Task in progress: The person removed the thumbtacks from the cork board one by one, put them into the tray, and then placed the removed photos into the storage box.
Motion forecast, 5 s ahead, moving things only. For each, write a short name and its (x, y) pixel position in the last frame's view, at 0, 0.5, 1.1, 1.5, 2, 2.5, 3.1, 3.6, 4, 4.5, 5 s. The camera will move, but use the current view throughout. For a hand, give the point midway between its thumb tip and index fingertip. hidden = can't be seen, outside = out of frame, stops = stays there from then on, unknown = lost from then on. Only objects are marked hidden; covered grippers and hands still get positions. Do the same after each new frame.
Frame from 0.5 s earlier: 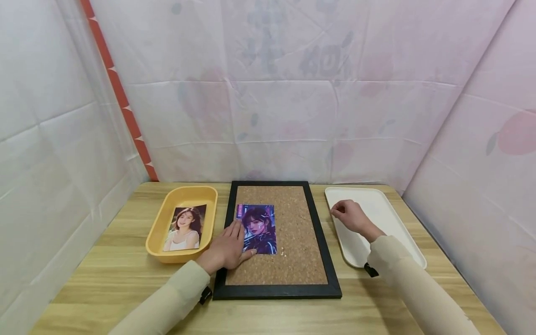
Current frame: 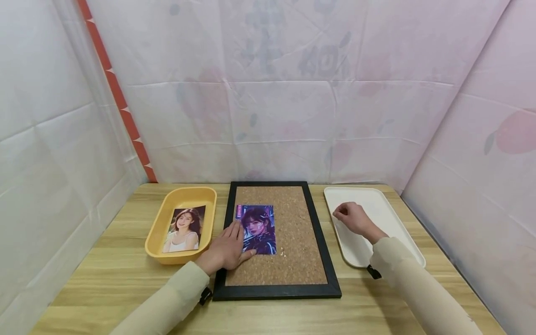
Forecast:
small metal thumbtack: (333, 214) (339, 215) (342, 216) (346, 217) (350, 217) (353, 219) (355, 219) stops
right hand: (340, 216) (347, 218) (351, 218) (355, 218) (358, 219) (362, 220) (364, 221) (365, 221) (366, 222) (366, 223) (363, 213)

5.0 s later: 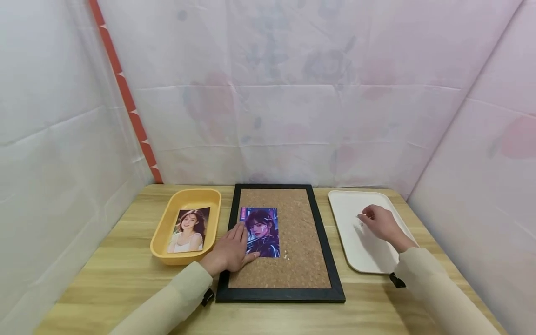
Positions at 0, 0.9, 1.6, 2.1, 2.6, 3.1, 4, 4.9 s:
right hand: (367, 217) (323, 208) (296, 206) (289, 210) (286, 214) (285, 218) (285, 220) (283, 223)

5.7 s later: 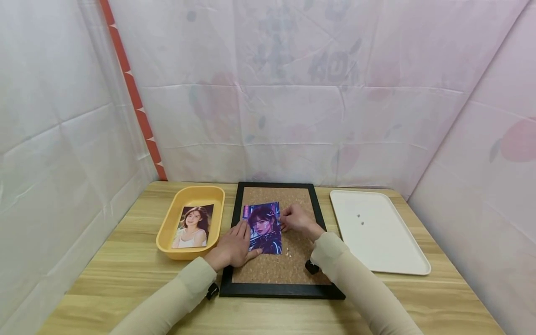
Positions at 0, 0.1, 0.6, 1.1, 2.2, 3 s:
purple neon portrait photo: (261, 228) (261, 228) (262, 228) (262, 229) (266, 222) (267, 217)
right hand: (284, 224) (284, 224) (286, 225) (285, 224) (288, 217) (290, 211)

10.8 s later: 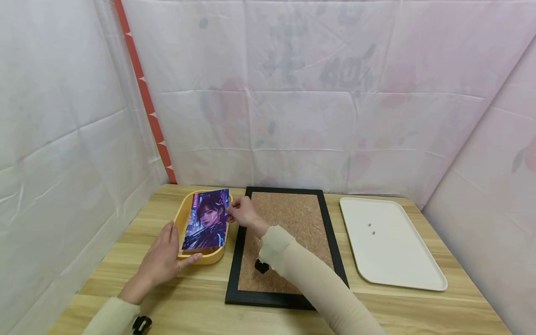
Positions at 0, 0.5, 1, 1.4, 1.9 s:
right hand: (230, 212) (229, 213) (224, 215) stops

